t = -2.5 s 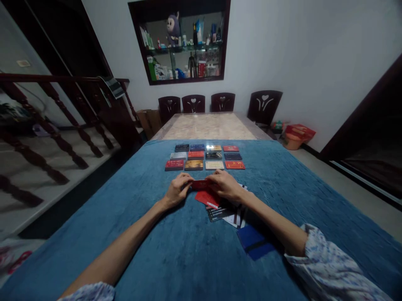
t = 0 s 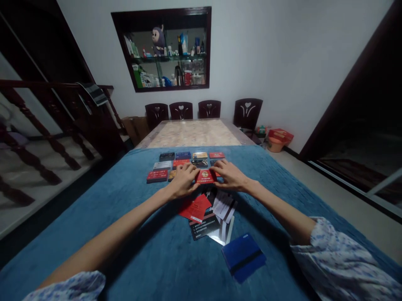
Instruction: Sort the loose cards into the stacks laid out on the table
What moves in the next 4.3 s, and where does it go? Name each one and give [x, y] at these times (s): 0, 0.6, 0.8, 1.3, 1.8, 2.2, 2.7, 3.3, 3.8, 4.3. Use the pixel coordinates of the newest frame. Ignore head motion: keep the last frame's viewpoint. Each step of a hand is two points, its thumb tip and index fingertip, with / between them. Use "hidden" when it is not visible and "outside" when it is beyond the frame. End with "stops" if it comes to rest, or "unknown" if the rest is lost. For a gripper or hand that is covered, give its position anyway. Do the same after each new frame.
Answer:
red card with gold emblem: [205, 176] [215, 159] [216, 157] stops
left hand: [198, 183]/[202, 172] [209, 167]/[210, 162] [210, 164]/[211, 159] [212, 159]/[213, 156] [212, 158]/[213, 155] [212, 158]/[212, 157] [211, 157]/[214, 155] [210, 159]/[215, 158] [210, 166]/[213, 168] [208, 180]/[213, 181]
right hand: [214, 183]/[209, 171] [223, 166]/[219, 159] [223, 163]/[220, 157] [224, 158]/[222, 154] [222, 158]/[222, 156] [222, 158]/[222, 157] [223, 158]/[221, 153] [227, 159]/[225, 160] [228, 169]/[226, 169] [227, 184]/[225, 186]

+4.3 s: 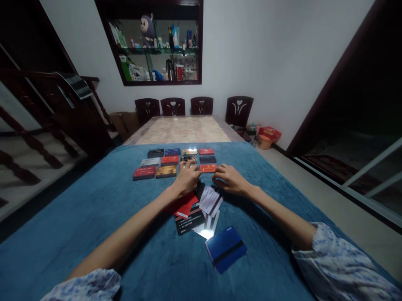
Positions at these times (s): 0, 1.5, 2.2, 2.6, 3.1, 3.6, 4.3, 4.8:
pale lavender card: [211, 201] [214, 200] [214, 195] [214, 191] stops
left hand: [196, 177]/[201, 178] [213, 214]/[213, 209] [211, 202]/[214, 203] [206, 194]/[210, 196] [203, 191]/[213, 185] [201, 195]/[212, 183] [205, 197]/[212, 179] [204, 197]/[210, 182]
right hand: [215, 180]/[213, 182] [223, 205]/[215, 197] [224, 195]/[220, 195] [227, 189]/[221, 189] [226, 188]/[219, 184] [224, 191]/[218, 183] [223, 193]/[218, 179] [222, 195]/[217, 181]

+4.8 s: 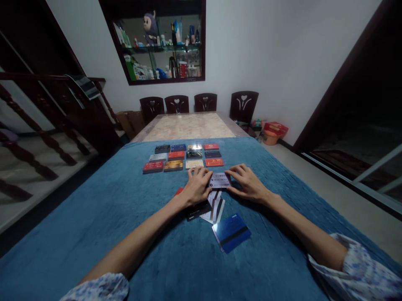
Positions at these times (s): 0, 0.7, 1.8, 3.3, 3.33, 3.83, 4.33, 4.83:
pale lavender card: [219, 180] [200, 175] [156, 158] stops
left hand: [209, 189]/[215, 174] [189, 184]/[196, 172] [151, 166]/[158, 160] [150, 163]/[158, 161] [150, 163]/[158, 161] [150, 163]/[160, 159] [148, 160]/[157, 154] [153, 155]/[155, 158]
right hand: [227, 187]/[222, 173] [208, 183]/[206, 171] [167, 165]/[169, 158] [167, 161]/[167, 158] [168, 161]/[167, 158] [166, 162]/[166, 156] [166, 159]/[166, 154] [177, 151]/[177, 155]

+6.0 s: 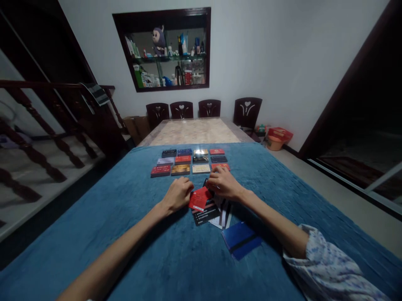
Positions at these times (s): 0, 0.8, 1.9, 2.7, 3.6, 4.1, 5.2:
red card with gold emblem: [197, 201] [193, 201] [192, 195] [192, 191] [194, 190] [197, 189] [216, 161]
left hand: [190, 190]/[193, 192] [188, 207]/[193, 199] [184, 194]/[187, 195] [183, 195]/[188, 187] [186, 197]/[190, 182] [187, 197]/[194, 182] [207, 169]/[210, 164]
right hand: [208, 185]/[207, 187] [200, 210]/[200, 200] [201, 193]/[195, 191] [202, 195]/[194, 185] [202, 197]/[197, 181] [204, 196]/[201, 182] [223, 168]/[221, 163]

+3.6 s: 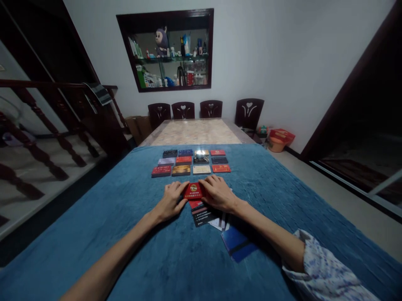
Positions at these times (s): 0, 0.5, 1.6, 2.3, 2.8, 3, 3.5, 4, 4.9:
red card with gold emblem: [194, 191] [197, 190] [217, 162] [219, 152] stops
left hand: [186, 198]/[190, 183] [187, 197]/[194, 183] [208, 170]/[211, 165] [212, 156]/[214, 154] [213, 154]/[214, 153] [213, 155]/[213, 154] [213, 157]/[214, 155] [213, 156]/[214, 153] [214, 164]/[217, 161]
right hand: [202, 198]/[198, 182] [204, 197]/[201, 183] [223, 169]/[222, 164] [225, 156]/[224, 153] [224, 155]/[224, 152] [224, 155]/[223, 152] [224, 156]/[222, 155] [225, 156]/[220, 151] [232, 160]/[228, 158]

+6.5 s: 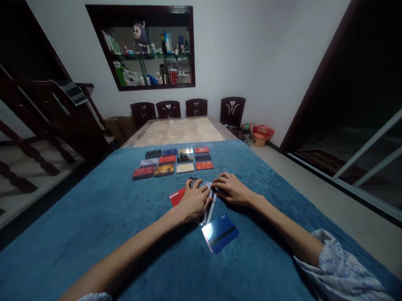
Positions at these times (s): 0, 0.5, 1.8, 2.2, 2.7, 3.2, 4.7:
pale lavender card: [211, 192] [214, 192] [216, 184] [214, 184] [215, 184] [215, 183] [201, 182]
left hand: [212, 198]/[212, 196] [216, 201]/[214, 195] [209, 187]/[214, 191] [203, 184]/[209, 183] [202, 186]/[208, 183] [201, 189]/[209, 181] [194, 190]/[195, 182]
right hand: [216, 193]/[209, 188] [222, 195]/[214, 189] [224, 182]/[219, 185] [224, 181]/[219, 180] [223, 186]/[218, 178] [223, 187]/[217, 177] [208, 189]/[204, 178]

